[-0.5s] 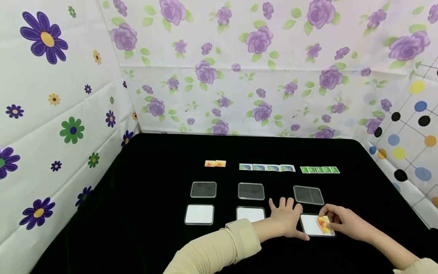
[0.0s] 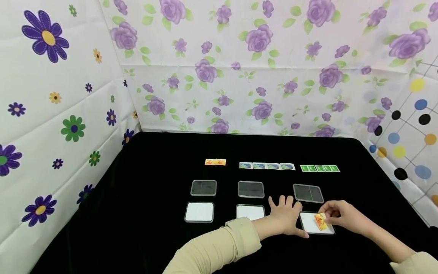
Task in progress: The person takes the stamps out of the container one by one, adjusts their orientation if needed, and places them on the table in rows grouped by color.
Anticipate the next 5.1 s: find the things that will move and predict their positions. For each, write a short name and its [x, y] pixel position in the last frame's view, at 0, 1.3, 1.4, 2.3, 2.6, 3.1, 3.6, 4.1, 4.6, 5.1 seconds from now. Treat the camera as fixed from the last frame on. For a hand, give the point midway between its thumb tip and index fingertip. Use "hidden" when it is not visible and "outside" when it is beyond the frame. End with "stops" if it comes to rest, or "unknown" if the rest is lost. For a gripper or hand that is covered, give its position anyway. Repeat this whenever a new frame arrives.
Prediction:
orange and yellow stamp: [321, 221] [323, 215] [324, 214] [313, 197] [307, 193] [295, 186] [285, 182] [274, 178] [265, 176] [253, 172]
left hand: [300, 220] [300, 221] [300, 220] [294, 219] [291, 218] [279, 216] [260, 213] [244, 209] [226, 214] [194, 213]
right hand: [316, 217] [316, 208] [316, 206] [306, 189] [300, 186] [288, 180] [278, 176] [268, 172] [259, 170] [248, 167]

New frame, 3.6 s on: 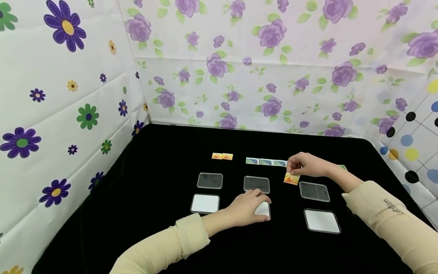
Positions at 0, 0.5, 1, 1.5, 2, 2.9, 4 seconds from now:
orange and yellow stamp: [292, 179] [281, 175] [272, 172] [260, 168] [250, 161] [240, 159] [239, 159]
left hand: [266, 208] [250, 203] [232, 208] [200, 205] [184, 188] stops
right hand: [285, 172] [275, 169] [266, 167] [255, 163] [246, 156] [237, 155] [235, 154]

